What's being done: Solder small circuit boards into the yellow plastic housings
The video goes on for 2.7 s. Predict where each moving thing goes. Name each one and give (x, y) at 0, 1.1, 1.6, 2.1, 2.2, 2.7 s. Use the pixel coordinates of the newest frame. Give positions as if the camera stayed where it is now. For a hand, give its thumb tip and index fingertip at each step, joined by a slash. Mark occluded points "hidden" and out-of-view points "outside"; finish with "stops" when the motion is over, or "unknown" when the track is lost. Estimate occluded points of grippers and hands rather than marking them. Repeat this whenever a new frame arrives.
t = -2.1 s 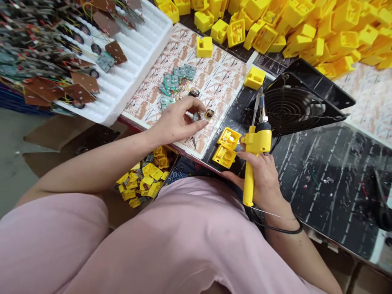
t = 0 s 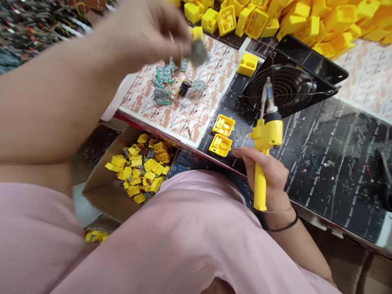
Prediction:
yellow soldering gun: (267, 139) (246, 134) (239, 131) (292, 156) (311, 165) (268, 172)
small green circuit board: (199, 53) (181, 130) (189, 127) (193, 134) (194, 136) (196, 138)
left hand: (190, 37)/(186, 43) (180, 137)/(188, 125) (184, 120)/(184, 121) (203, 132)/(203, 138) (204, 133)/(203, 139) (206, 136)/(203, 141)
right hand: (241, 156)/(236, 150) (219, 156)/(224, 145) (215, 155)/(222, 141) unknown

